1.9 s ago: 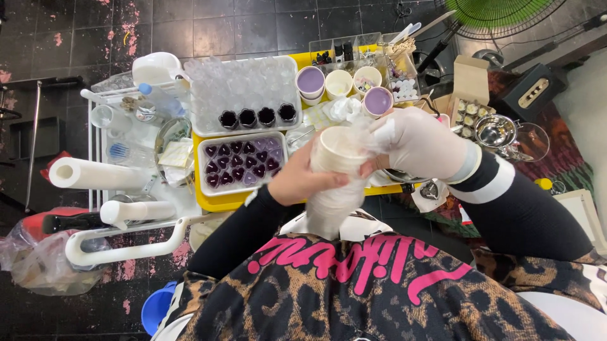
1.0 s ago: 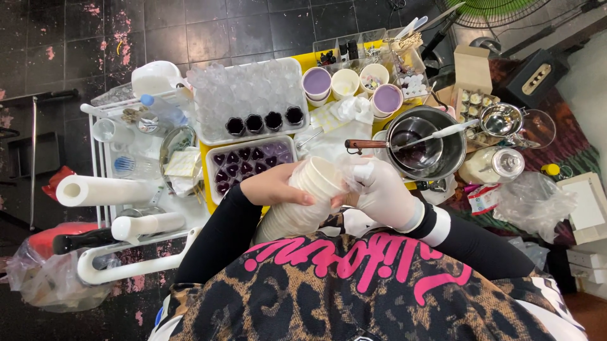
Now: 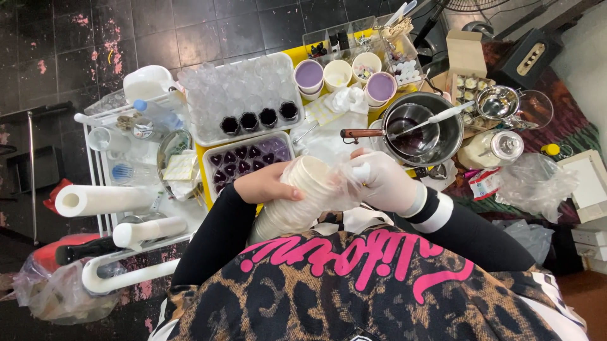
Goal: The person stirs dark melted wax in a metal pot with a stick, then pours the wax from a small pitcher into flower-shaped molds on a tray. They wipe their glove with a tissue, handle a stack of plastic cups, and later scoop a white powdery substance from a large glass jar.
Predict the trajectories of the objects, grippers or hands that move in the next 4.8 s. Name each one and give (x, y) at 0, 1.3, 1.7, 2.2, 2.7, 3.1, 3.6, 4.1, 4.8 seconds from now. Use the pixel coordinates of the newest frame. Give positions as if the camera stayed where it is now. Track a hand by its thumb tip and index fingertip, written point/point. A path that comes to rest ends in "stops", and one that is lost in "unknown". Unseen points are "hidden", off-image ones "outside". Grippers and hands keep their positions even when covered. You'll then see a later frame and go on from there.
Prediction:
stack of white paper cups in plastic sleeve: (298, 197) (295, 198) (296, 200) (290, 210) (291, 213) (278, 204) (219, 204) (253, 181) (297, 203)
single white paper cup: (316, 173) (321, 169) (325, 169) (308, 183) (329, 182) (356, 166) (333, 150) stops
left hand: (301, 196)/(321, 172) (289, 207)/(308, 174) (289, 203)/(309, 174) (285, 190)/(312, 166) (284, 198)/(310, 174) (259, 251)/(282, 177) (215, 228)/(208, 181) (258, 222)/(246, 159) (302, 230)/(299, 159)
right hand: (339, 194)/(335, 188) (341, 186)/(330, 176) (332, 203)/(330, 189) (313, 216)/(295, 191) (345, 185)/(353, 184) (372, 182)/(371, 176) (332, 168)/(336, 167) (335, 185)/(329, 157) (315, 236)/(311, 213)

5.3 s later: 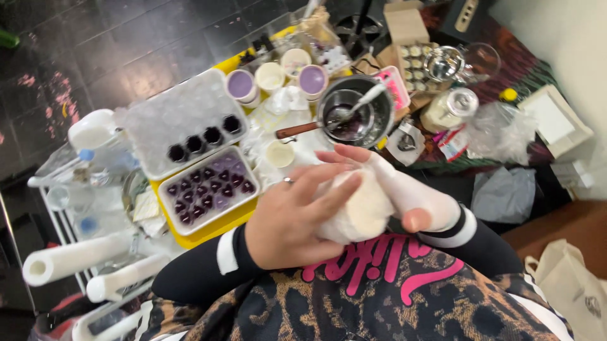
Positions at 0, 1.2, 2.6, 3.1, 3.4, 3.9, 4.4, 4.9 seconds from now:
stack of white paper cups in plastic sleeve: (358, 207) (443, 136) (428, 107) hidden hidden hidden hidden hidden
small steel melting pot with wooden handle: (346, 115) (346, 115) (346, 115) (346, 115) (346, 115) (380, 108) (383, 95) (385, 84)
white-handled metal stirring spoon: (360, 102) (360, 102) (360, 102) (360, 102) (360, 102) (394, 97) (417, 77) (426, 95)
left hand: (336, 243)/(360, 176) (411, 157)/(409, 143) (405, 162)/(403, 151) (367, 186)/(363, 183) (332, 123)/(322, 111) (341, 125)/(331, 131) (340, 119)/(338, 118) (338, 112)/(334, 108)
right hand: (406, 231)/(338, 145) (446, 143)/(445, 137) (432, 126)/(426, 127) (435, 86)/(420, 86) (422, 76)/(416, 68) (410, 85)/(408, 88) (431, 88)/(427, 84) (432, 118)/(431, 109)

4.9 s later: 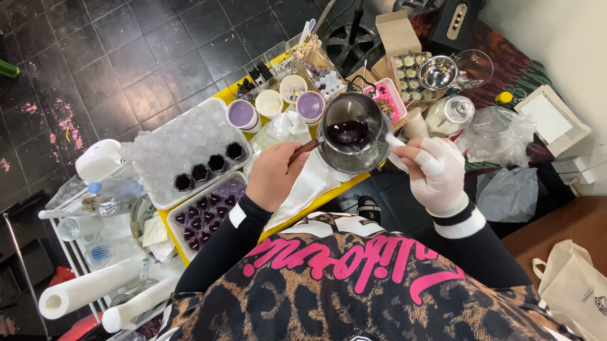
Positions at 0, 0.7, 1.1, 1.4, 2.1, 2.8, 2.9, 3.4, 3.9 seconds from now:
small steel melting pot with wooden handle: (351, 123) (357, 124) (357, 120) (348, 121) (326, 138) (275, 164) (269, 168) (264, 164) (264, 162)
white-handled metal stirring spoon: (389, 138) (394, 143) (392, 129) (383, 138) (379, 133) (324, 156) (315, 166) (299, 176) (300, 180)
left hand: (305, 155)/(302, 149) (311, 155)/(308, 147) (315, 157)/(312, 149) (313, 161)/(309, 154) (299, 181)/(294, 178) (257, 208)/(255, 205) (252, 210)/(248, 207) (252, 204)/(245, 199) (255, 204)/(248, 198)
right hand: (399, 157)/(396, 150) (407, 155)/(403, 151) (405, 142)/(398, 131) (402, 151)/(387, 142) (396, 130)/(389, 126) (348, 154)/(337, 142) (333, 164)/(321, 153) (319, 178)/(306, 167) (319, 184)/(306, 172)

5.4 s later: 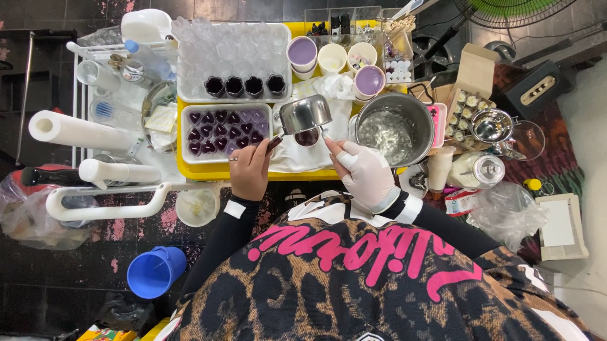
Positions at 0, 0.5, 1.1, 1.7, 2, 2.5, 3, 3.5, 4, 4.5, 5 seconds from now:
small steel melting pot with wooden handle: (304, 115) (307, 114) (305, 112) (307, 112) (307, 113) (307, 112) (306, 113) (306, 113) (306, 113) (308, 112) (291, 98)
white-handled metal stirring spoon: (325, 136) (322, 144) (321, 141) (321, 146) (321, 138) (319, 141) (320, 146) (319, 149) (320, 147) (320, 144) (336, 138)
left hand: (269, 152)/(266, 140) (269, 152)/(267, 139) (269, 150)/(266, 138) (271, 149)/(267, 136) (270, 150)/(267, 138) (270, 150)/(267, 138) (270, 150)/(266, 137) (270, 150)/(267, 138) (270, 151)/(266, 139) (272, 151)/(269, 139) (263, 139)/(259, 133)
right hand: (333, 158)/(323, 138) (329, 165)/(319, 148) (331, 164)/(320, 146) (330, 169)/(321, 153) (330, 159)/(321, 141) (326, 160)/(317, 144) (330, 167)/(320, 151) (327, 170)/(319, 155) (330, 168)/(322, 154) (330, 166)/(321, 151) (349, 151)/(345, 141)

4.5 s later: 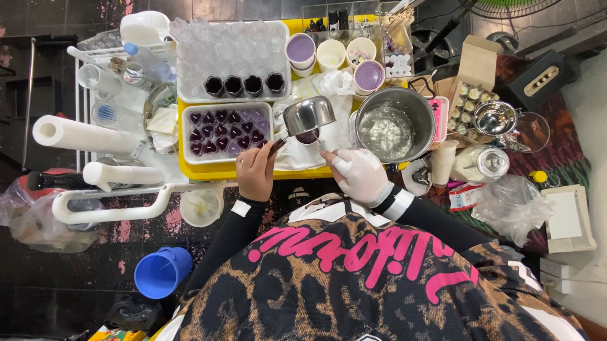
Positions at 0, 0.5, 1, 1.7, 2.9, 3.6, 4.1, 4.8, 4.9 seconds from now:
small steel melting pot with wooden handle: (308, 115) (291, 101) (285, 101) (282, 97) (381, 132) (379, 127) (393, 135) stops
white-handled metal stirring spoon: (322, 146) (338, 140) (320, 144) (341, 137) (424, 139) (412, 135) (427, 116) (460, 98) (446, 75)
left hand: (274, 154)/(270, 142) (265, 143)/(260, 136) (259, 141)/(256, 138) (256, 139)/(253, 141) (340, 142)/(334, 142) (335, 134)/(326, 128) (340, 136)/(327, 117) (283, 130)/(286, 115) (277, 130)/(283, 117)
right hand: (332, 168)/(323, 153) (351, 153)/(347, 143) (327, 164)/(318, 149) (352, 154)/(346, 141) (435, 150)/(433, 141) (429, 135)/(424, 128) (449, 113)/(439, 114) (500, 92)/(483, 93) (484, 66)/(466, 67)

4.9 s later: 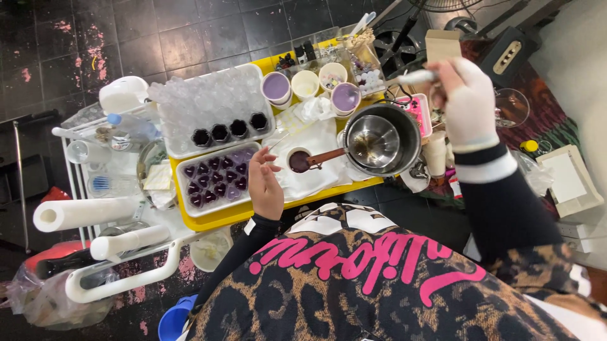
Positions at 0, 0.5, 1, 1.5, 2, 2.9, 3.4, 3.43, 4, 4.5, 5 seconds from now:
white-handled metal stirring spoon: (410, 79) (329, 63) (327, 62) (329, 62) hidden hidden hidden hidden hidden hidden hidden
large lidded glass jar of white wax: (474, 144) (474, 144) (474, 144) (474, 144) (474, 144) (474, 144) (472, 137) (472, 136) (479, 137) (528, 141) (494, 192)
left hand: (264, 163)/(267, 148) (247, 186)/(252, 174) (242, 189)/(248, 179) (250, 186)/(254, 176) (247, 198)/(266, 193) (424, 188)/(422, 192) (413, 187)/(411, 189) (413, 187)/(412, 188) (411, 187)/(411, 187) (428, 179)/(424, 178) (433, 149)/(452, 155)
right hand: (443, 65)/(427, 68) (338, 40)/(336, 48) (335, 44)/(332, 48) (332, 49)/(346, 29) (398, 75)/(386, 67) (477, 153)/(496, 140) (466, 149)/(474, 122) (466, 149)/(474, 122) (472, 148)/(485, 126) (525, 168)/(528, 132) (605, 231)/(565, 170)

